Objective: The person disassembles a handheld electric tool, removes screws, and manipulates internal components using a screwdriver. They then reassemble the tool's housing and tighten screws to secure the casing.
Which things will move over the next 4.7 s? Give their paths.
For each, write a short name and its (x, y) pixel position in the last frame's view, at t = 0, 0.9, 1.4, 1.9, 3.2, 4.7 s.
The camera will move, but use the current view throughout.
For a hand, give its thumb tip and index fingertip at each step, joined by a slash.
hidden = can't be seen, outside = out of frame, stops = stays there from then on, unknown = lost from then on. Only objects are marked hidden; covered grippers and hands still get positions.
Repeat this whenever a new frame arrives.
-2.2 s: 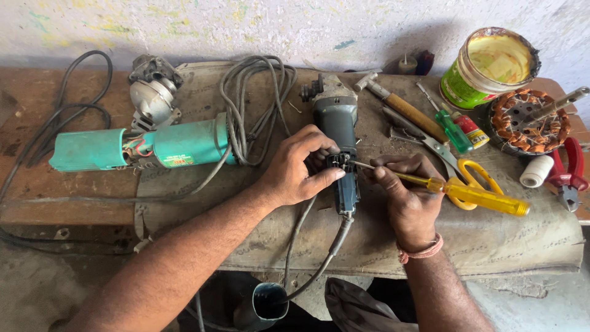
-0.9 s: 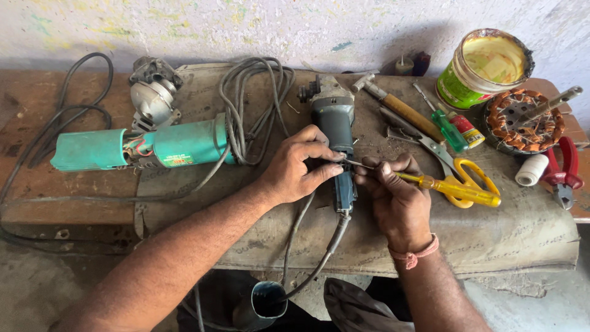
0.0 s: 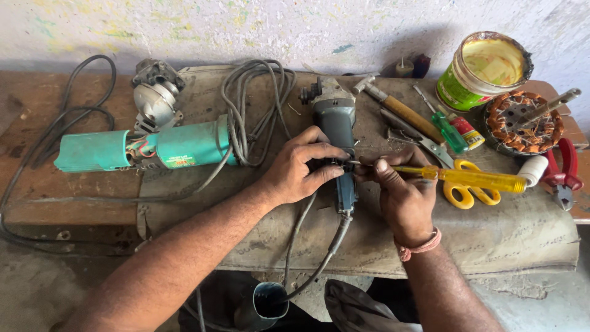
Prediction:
yellow-handled screwdriver: (439, 174) (466, 140) (453, 123) (451, 122) (441, 118) (416, 99)
left hand: (342, 174)/(345, 158) (327, 164)/(336, 144) (328, 171)/(337, 161) (326, 172)/(338, 160) (334, 163)/(332, 157) (321, 153)/(355, 134)
right hand: (380, 162)/(389, 162) (412, 118)/(420, 115) (407, 129)/(411, 121) (406, 128)/(409, 122) (396, 131)/(398, 124) (405, 132)/(418, 116)

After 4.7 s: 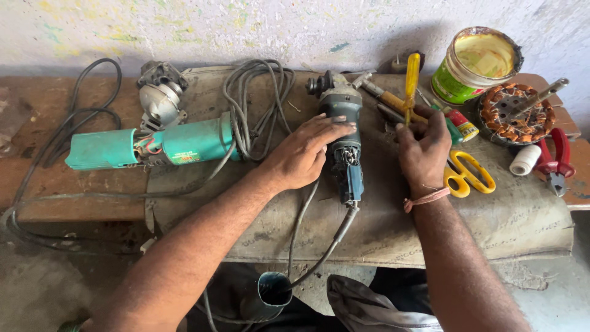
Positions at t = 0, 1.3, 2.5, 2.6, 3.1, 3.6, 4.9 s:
dark blue-grey angle grinder: (344, 135) (368, 132) (366, 132) (366, 132) (369, 132) stops
yellow-handled screwdriver: (410, 94) (414, 112) stops
left hand: (320, 148)/(352, 127) (361, 147)/(385, 123) (361, 147)/(384, 124) (360, 147)/(383, 124) (374, 163)/(372, 153) (382, 161)/(373, 155) (382, 161)/(375, 154)
right hand: (400, 126)/(413, 110) (383, 167)/(388, 159) (380, 163)/(382, 161) (382, 164)/(383, 161) (384, 165)/(387, 161) (383, 165)/(387, 162) (386, 166)/(396, 154)

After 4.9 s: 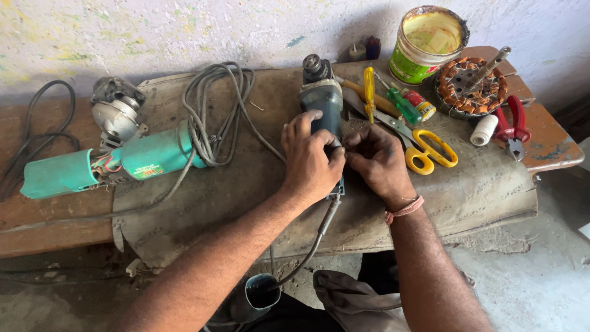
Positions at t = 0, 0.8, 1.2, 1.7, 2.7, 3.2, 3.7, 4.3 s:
left hand: (341, 152)/(333, 146) (334, 148)/(332, 142) (309, 148)/(324, 122) (305, 147)/(322, 124) (331, 134)/(336, 128) (313, 141)/(345, 124) stops

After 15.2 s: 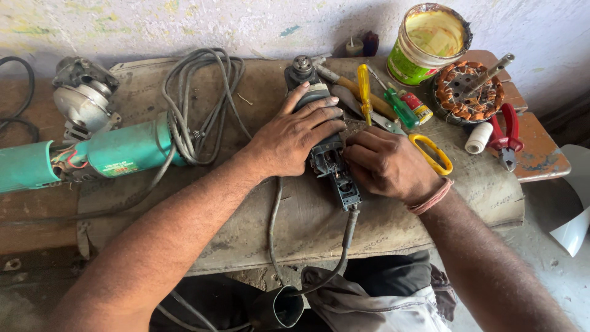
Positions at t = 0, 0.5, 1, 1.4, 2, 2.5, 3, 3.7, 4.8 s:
yellow-handled screwdriver: (365, 98) (365, 98) (365, 98) (365, 98) (365, 98) (365, 98) (365, 98) (365, 98) (417, 159)
left hand: (308, 142)/(340, 124) (306, 142)/(341, 124) (304, 144)/(340, 125) (305, 145)/(340, 127) (304, 145)/(341, 128) (305, 147)/(340, 127) (305, 146)/(339, 127) (303, 154)/(343, 123) (341, 199)/(331, 134)
right hand: (352, 166)/(347, 154) (353, 163)/(346, 151) (352, 168)/(346, 149) (355, 168)/(346, 150) (353, 168)/(345, 152) (350, 159)/(349, 152) (350, 159)/(348, 153) (383, 151)/(361, 139) (372, 177)/(355, 152)

